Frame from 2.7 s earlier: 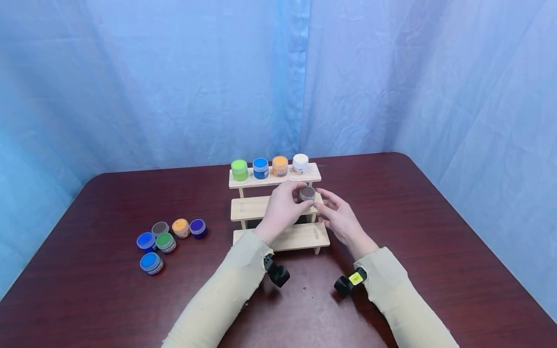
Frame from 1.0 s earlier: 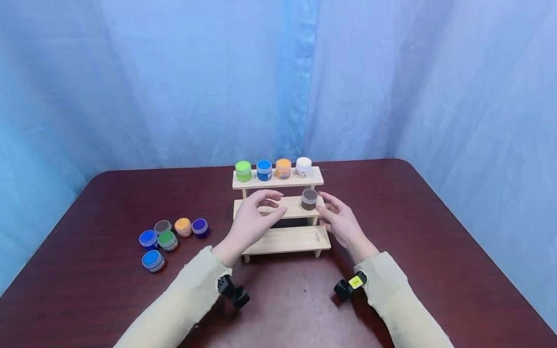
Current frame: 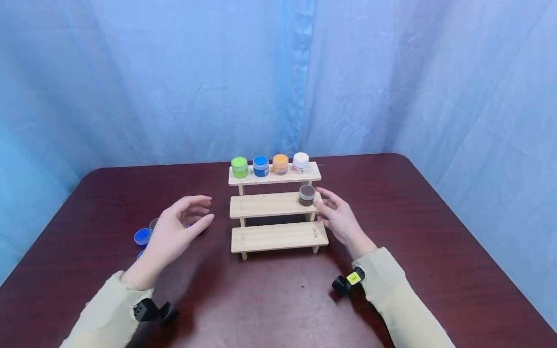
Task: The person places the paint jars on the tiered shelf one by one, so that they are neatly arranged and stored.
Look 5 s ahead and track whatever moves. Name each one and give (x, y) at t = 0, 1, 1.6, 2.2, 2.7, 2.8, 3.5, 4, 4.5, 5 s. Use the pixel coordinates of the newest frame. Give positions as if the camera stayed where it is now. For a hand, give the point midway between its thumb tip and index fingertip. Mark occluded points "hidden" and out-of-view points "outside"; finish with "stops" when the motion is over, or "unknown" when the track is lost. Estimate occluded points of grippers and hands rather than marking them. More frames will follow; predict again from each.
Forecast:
left hand: (218, 207) (162, 226) (158, 242) (159, 249) (159, 256) (158, 257) (157, 256) (157, 256) (153, 251) (150, 248)

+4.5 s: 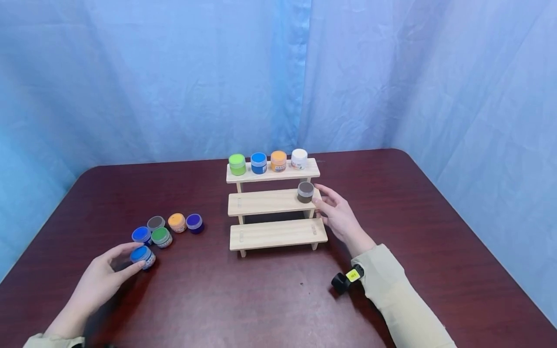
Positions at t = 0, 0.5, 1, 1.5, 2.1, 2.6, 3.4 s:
sky blue paint jar: (143, 256) (139, 253) (142, 248) (148, 239) (160, 224) (186, 206) (216, 188)
left hand: (151, 249) (148, 246) (150, 242) (158, 232) (170, 217) (192, 200) (223, 183)

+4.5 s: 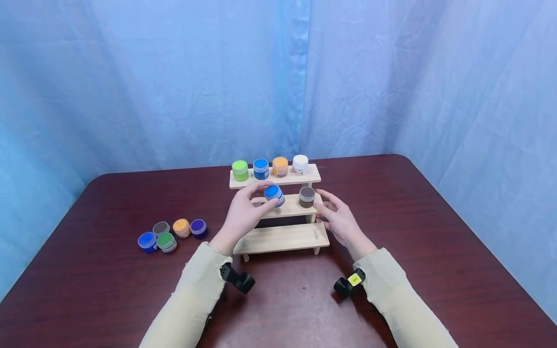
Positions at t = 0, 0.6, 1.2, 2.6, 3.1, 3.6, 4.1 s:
sky blue paint jar: (274, 196) (282, 200) stops
left hand: (281, 191) (290, 196) (292, 196) (294, 196) (293, 195) (285, 196) (269, 197)

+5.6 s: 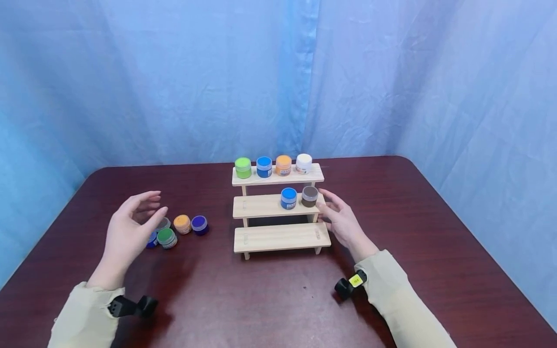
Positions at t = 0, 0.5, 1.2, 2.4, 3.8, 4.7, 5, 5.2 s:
royal blue paint jar: (151, 240) (151, 240) (151, 240) (148, 236) (148, 236) (139, 229) (137, 226) (138, 223)
left hand: (170, 200) (158, 208) (154, 217) (158, 232) (157, 234) (147, 226) (143, 221) (143, 219)

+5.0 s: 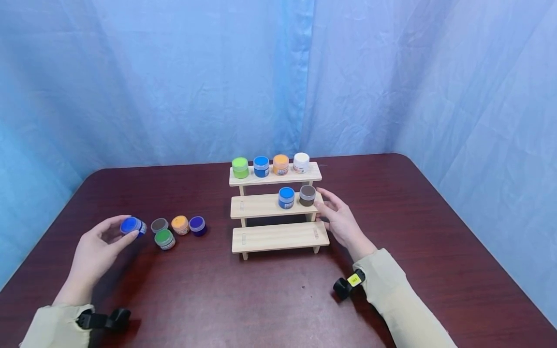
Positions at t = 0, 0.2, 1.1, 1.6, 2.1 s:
royal blue paint jar: (133, 227) (134, 225) (162, 214) (188, 199) (215, 195)
left hand: (141, 223) (141, 221) (169, 209) (195, 195) (222, 192)

